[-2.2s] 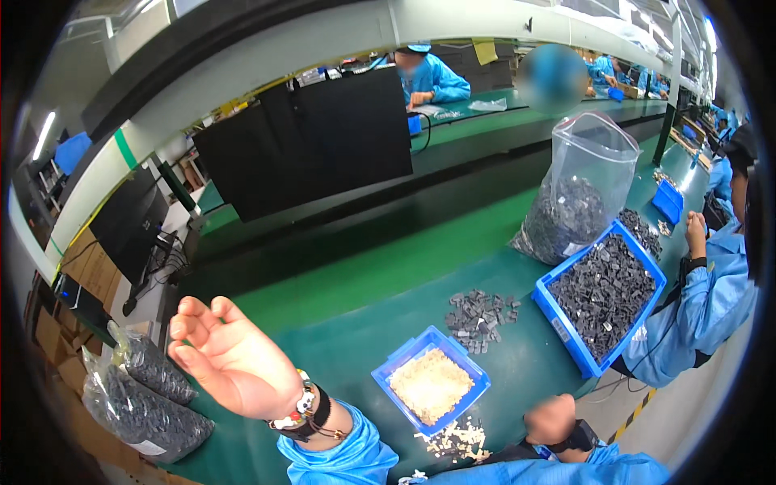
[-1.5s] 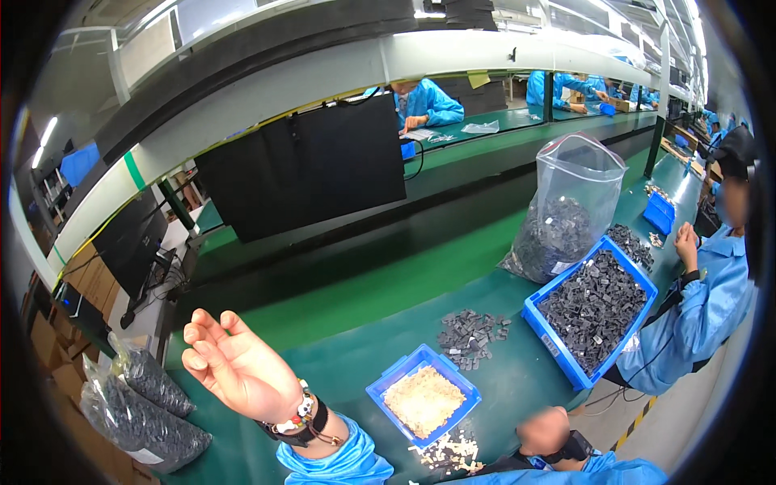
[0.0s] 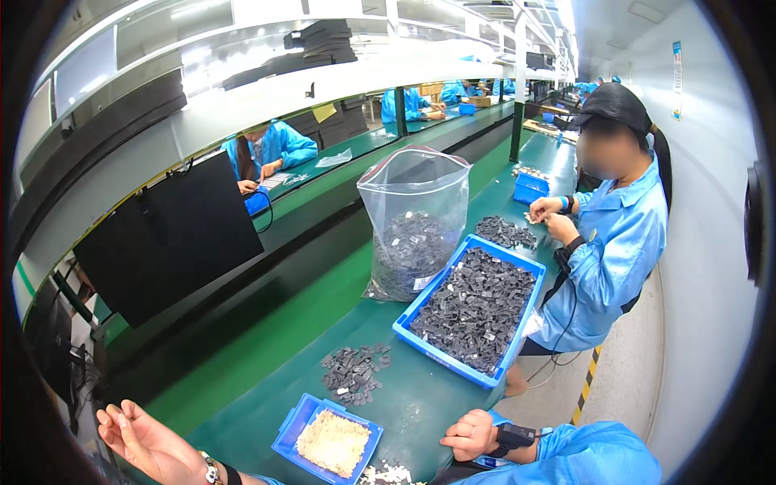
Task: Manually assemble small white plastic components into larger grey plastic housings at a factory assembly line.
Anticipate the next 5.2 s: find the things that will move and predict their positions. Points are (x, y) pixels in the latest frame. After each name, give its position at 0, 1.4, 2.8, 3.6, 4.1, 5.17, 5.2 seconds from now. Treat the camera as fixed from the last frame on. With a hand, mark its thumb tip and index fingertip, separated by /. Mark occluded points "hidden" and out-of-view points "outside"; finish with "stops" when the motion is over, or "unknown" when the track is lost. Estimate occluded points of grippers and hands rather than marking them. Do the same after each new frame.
left hand: (119, 420)/(106, 431) (128, 433)/(105, 443) (99, 430)/(102, 438) (105, 436)/(101, 444) (115, 438)/(109, 451) stops

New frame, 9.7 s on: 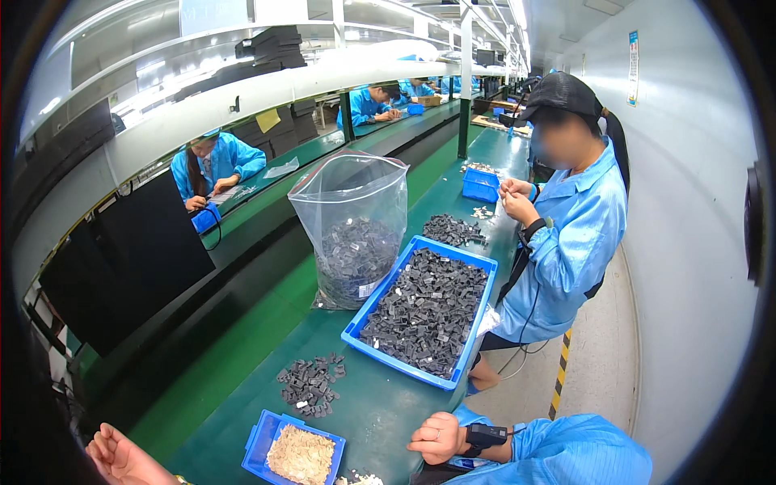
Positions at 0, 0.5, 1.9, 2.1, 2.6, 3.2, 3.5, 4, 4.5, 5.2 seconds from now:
small blue bin of cream-colored pieces: (295, 453) (295, 453) (299, 451) (297, 452) (285, 449) (276, 445) stops
pile of small cream and black components: (360, 479) (360, 479) (360, 479) outside outside outside stops
right hand: (422, 446)/(408, 445) (425, 448)/(409, 449) (402, 483)/(380, 464) outside/(383, 474) outside/(370, 469) outside/(348, 457) outside/(344, 479) outside outside outside

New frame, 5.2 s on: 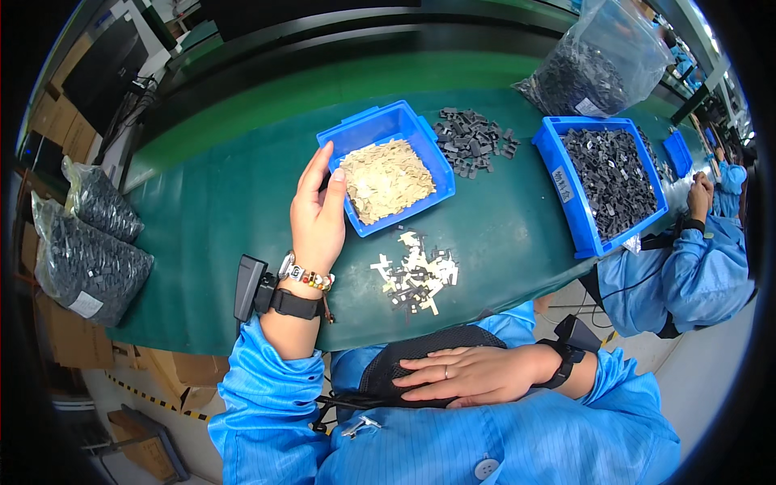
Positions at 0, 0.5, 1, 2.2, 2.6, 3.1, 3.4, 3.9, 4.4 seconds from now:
small blue bin of cream-colored pieces: (386, 169) (385, 169) (386, 170) (376, 175) (378, 175) (380, 176) (383, 176) (378, 154) (378, 154)
pile of small cream and black components: (416, 273) (416, 273) (416, 273) (415, 258) (433, 255) (433, 268) stops
small flat component with cream backing: hidden hidden hidden hidden hidden hidden (456, 258) (413, 182) (387, 184)
right hand: (449, 412)/(404, 398) (448, 412)/(404, 400) (450, 406)/(409, 394) (414, 275)/(408, 258) (451, 252)/(443, 244) (460, 277)/(459, 254) (463, 265)/(459, 256) (424, 183)/(417, 174) (399, 191)/(392, 181)

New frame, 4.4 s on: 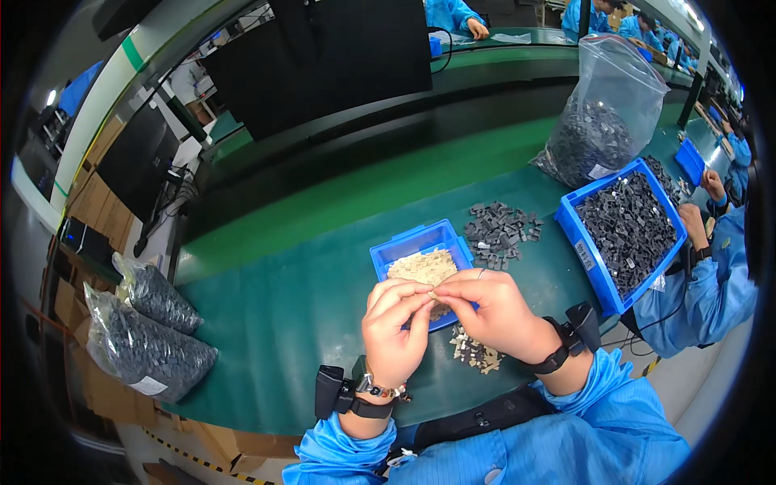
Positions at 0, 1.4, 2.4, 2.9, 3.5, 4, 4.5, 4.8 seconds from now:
left hand: (430, 304)/(429, 296) (432, 305)/(432, 306) (435, 310)/(432, 311) (432, 309)/(428, 310) (428, 306)/(424, 303) (435, 310)/(427, 312) (432, 311)/(430, 306) (432, 310)/(430, 304)
right hand: (443, 298)/(436, 291) (450, 304)/(447, 296) (450, 307)/(447, 304) (449, 305)/(451, 303) (457, 294)/(449, 285) (439, 311)/(438, 308) stops

